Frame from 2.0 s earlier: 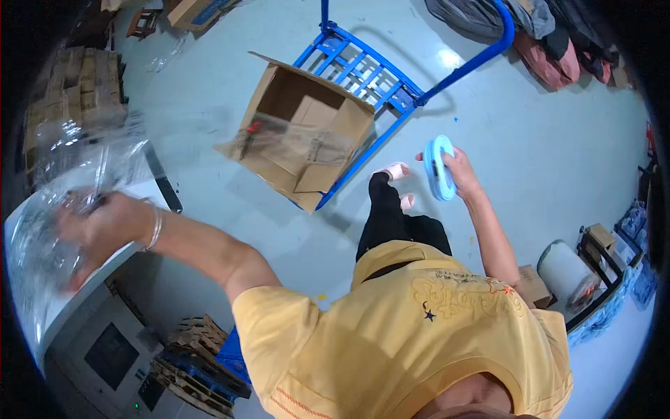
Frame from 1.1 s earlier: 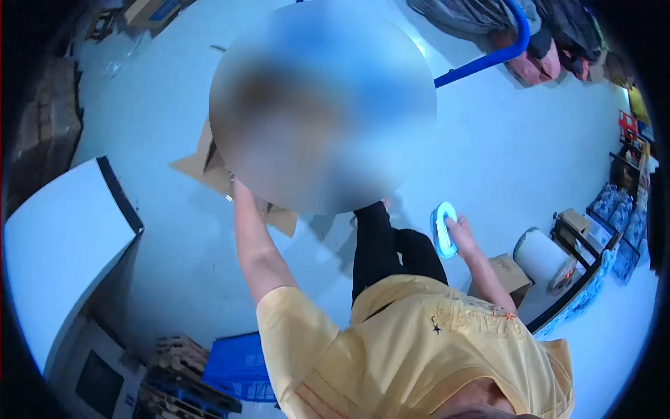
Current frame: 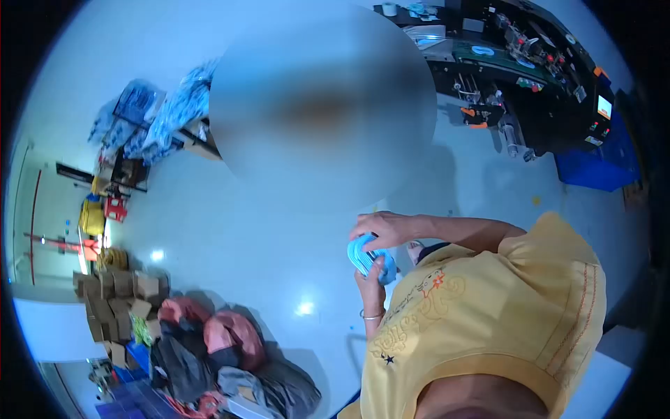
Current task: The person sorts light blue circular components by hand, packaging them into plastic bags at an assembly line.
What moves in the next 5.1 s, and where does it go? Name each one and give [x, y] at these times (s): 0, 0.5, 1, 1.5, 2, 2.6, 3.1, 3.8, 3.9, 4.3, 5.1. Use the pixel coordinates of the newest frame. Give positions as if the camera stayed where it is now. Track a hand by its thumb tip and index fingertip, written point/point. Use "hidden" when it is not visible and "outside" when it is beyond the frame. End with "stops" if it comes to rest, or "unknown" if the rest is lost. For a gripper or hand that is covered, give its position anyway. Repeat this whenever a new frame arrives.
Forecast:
light blue oval coil: [362, 252] [287, 121] [306, 51] [326, 29] outside outside outside outside outside outside hidden
light blue oval coil: hidden hidden [250, 61] [263, 18] [271, 6] outside stops
light blue oval coil: hidden hidden [291, 149] [280, 115] [304, 98] [322, 111] [350, 84] [445, 54] stops
light blue oval coil: hidden hidden [272, 79] [272, 79] [272, 79] [272, 79] [273, 80] [311, 60] [319, 65] [383, 54] [383, 54]
light blue oval coil: hidden hidden hidden hidden [261, 56] [261, 56] [261, 56] [261, 56] [261, 56] [261, 56] [310, 58]
left hand: [376, 259]/[377, 252] [313, 167]/[316, 173] [269, 104]/[282, 109] [270, 61]/[281, 69] [285, 43]/[289, 50] [289, 49]/[290, 53] [273, 75]/[263, 68] [270, 57]/[268, 56] [271, 62]/[270, 61] [273, 66]/[273, 65] [281, 64]/[283, 63]
right hand: [367, 245]/[359, 234] [318, 150]/[316, 146] [334, 56]/[336, 55] [344, 37]/[349, 34] [296, 36]/[295, 34] [307, 37]/[308, 35] [325, 41]/[329, 39] [305, 39]/[306, 40] [314, 45]/[316, 46] [273, 62]/[273, 58] [313, 36]/[318, 33]

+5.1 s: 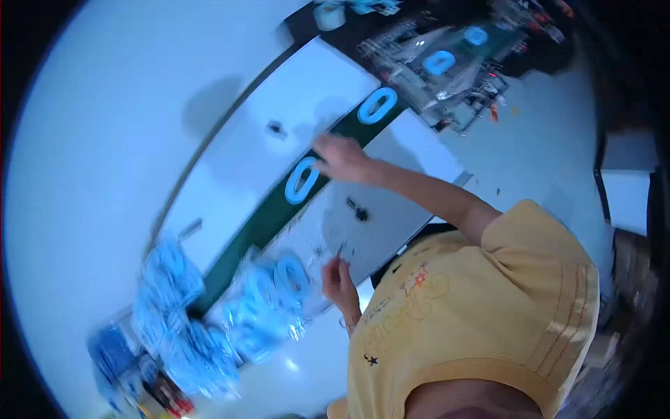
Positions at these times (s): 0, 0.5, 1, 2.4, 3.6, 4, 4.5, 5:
light blue oval coil: [304, 180] [287, 163] [287, 163] hidden hidden hidden hidden hidden
blue coil in clear bag: hidden hidden hidden hidden [503, 61] [523, 74] [543, 78] [527, 79]
left hand: [345, 264]/[341, 259] [438, 288]/[437, 282] [509, 221]/[507, 219] [588, 96]/[587, 95] [573, 49]/[573, 50] [535, 28]/[532, 29] [536, 27]/[536, 28] [540, 28]/[543, 32]
right hand: [317, 160]/[318, 146] [521, 216]/[518, 212] [589, 155]/[586, 151] [568, 41]/[566, 42] [527, 29]/[528, 29] [542, 19]/[542, 18] [547, 16]/[546, 16] [524, 29]/[520, 27]

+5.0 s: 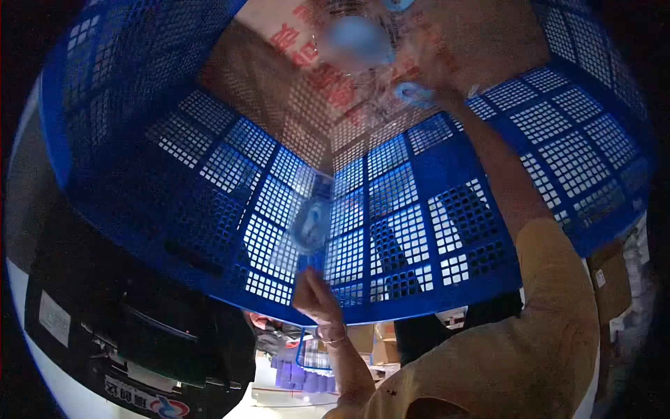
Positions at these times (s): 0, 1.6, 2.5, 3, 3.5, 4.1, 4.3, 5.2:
blue coil in clear bag: [311, 223] [421, 84] [292, 87] stops
light blue oval coil: [415, 94] [415, 94] [415, 94] [356, 132] [358, 134] outside [381, 8] [469, 24]
blue coil in clear bag: [398, 3] [398, 3] [398, 3] [398, 3] [398, 3] outside outside [368, 157]
left hand: [308, 283]/[321, 289] [258, 377]/[255, 357] [317, 393]/[318, 390] [383, 345]/[382, 338] [373, 315]/[371, 308] [387, 314]/[384, 304] [396, 312]/[392, 301] [389, 235]/[372, 196]
right hand: [403, 82]/[397, 52] [501, 349]/[498, 337] [473, 335]/[475, 323] [359, 138]/[352, 133] [343, 111]/[339, 100] outside [416, 17]/outside [469, 63]/[429, 22]

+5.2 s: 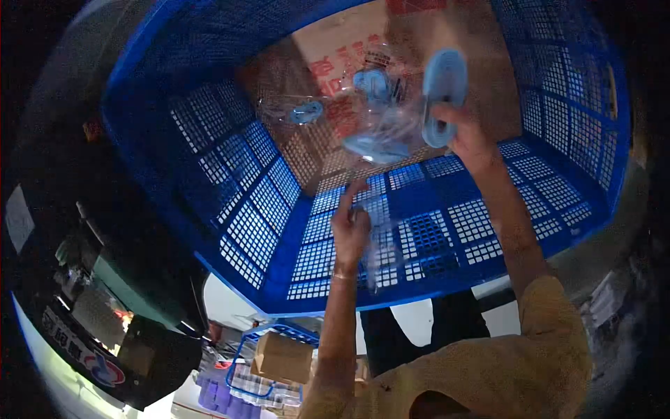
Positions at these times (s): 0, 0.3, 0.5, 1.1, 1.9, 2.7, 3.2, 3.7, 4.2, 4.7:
light blue oval coil: [444, 96] [440, 131] [423, 159] [427, 100] [404, 103] [442, 205] [417, 157] [398, 126] [440, 181] [400, 313]
blue coil in clear bag: [377, 148] [379, 145] [378, 183] [318, 225] [317, 221] [374, 200] [317, 233] [324, 219] [323, 202] [301, 181]
blue coil in clear bag: hidden hidden hidden hidden [379, 98] [379, 98] [379, 98] [380, 116] [429, 133] [380, 164]
left hand: [367, 219]/[362, 188] [352, 175]/[346, 141] [336, 184]/[338, 156] [318, 264]/[316, 264] [313, 252]/[311, 251] [349, 202]/[358, 194] [319, 248]/[316, 253] [311, 254]/[314, 260] [321, 235]/[322, 238] [338, 178]/[344, 166]
right hand: [434, 113]/[422, 92] [447, 156]/[423, 134] [446, 180]/[418, 166] [417, 104]/[415, 100] [409, 116]/[411, 101] [458, 240]/[422, 221] [399, 80]/[389, 73] [405, 138]/[402, 119] [467, 158]/[471, 141] [480, 250]/[493, 222]

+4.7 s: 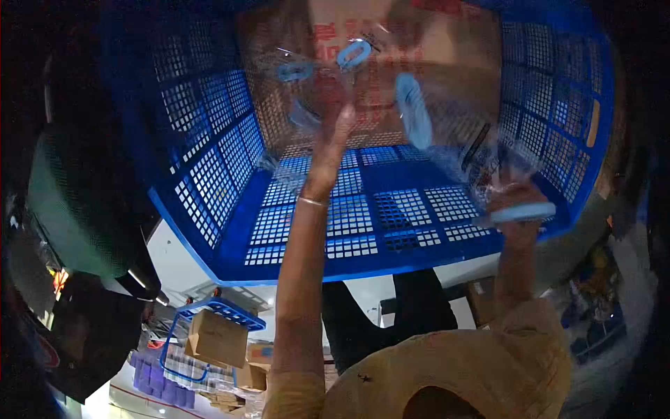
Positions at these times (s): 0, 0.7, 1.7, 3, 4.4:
light blue oval coil: [520, 213] [480, 163] [482, 161] [366, 334] [98, 348]
blue coil in clear bag: [305, 117] [289, 131] [289, 131] hidden hidden
blue coil in clear bag: [414, 110] [377, 232] [342, 181] hidden hidden
left hand: [354, 119]/[357, 112] [381, 224]/[373, 234] [388, 201]/[387, 205] [269, 359]/[270, 358] [122, 345]/[121, 346]
right hand: [494, 210]/[511, 184] [466, 165]/[470, 163] [472, 168]/[473, 162] [358, 340]/[364, 321] [94, 347]/[100, 348]

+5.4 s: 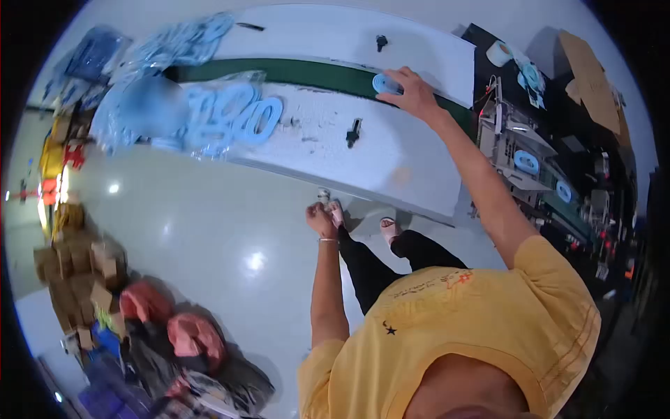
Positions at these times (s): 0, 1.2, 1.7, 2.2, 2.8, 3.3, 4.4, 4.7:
open brown cardboard box: hidden hidden [281, 228] [257, 192] [224, 186] [223, 193] stops
large clear bag of blue coils: [215, 115] [215, 115] [215, 115] [215, 115] [215, 115] [218, 118] [229, 117] [220, 111]
light blue oval coil: hidden [428, 94] [450, 123] [450, 123] [450, 123] [450, 123] [450, 123] hidden
light blue oval coil: hidden hidden hidden hidden [250, 36] [293, 5] stops
light blue oval coil: hidden hidden hidden hidden hidden hidden [268, 99] [325, 82]
left hand: [328, 206]/[332, 203] [279, 185]/[278, 175] [275, 235]/[275, 236] [259, 221]/[261, 219] [202, 183]/[200, 178] [183, 121]/[161, 120] [189, 115]/[179, 117] [168, 111]/[171, 113]
right hand: [390, 94]/[392, 77] [331, 74]/[330, 69] [385, 79]/[387, 71] [262, 114]/[265, 107] [360, 96]/[357, 90] [355, 86]/[360, 75] [276, 89]/[277, 81] [339, 83]/[342, 85]

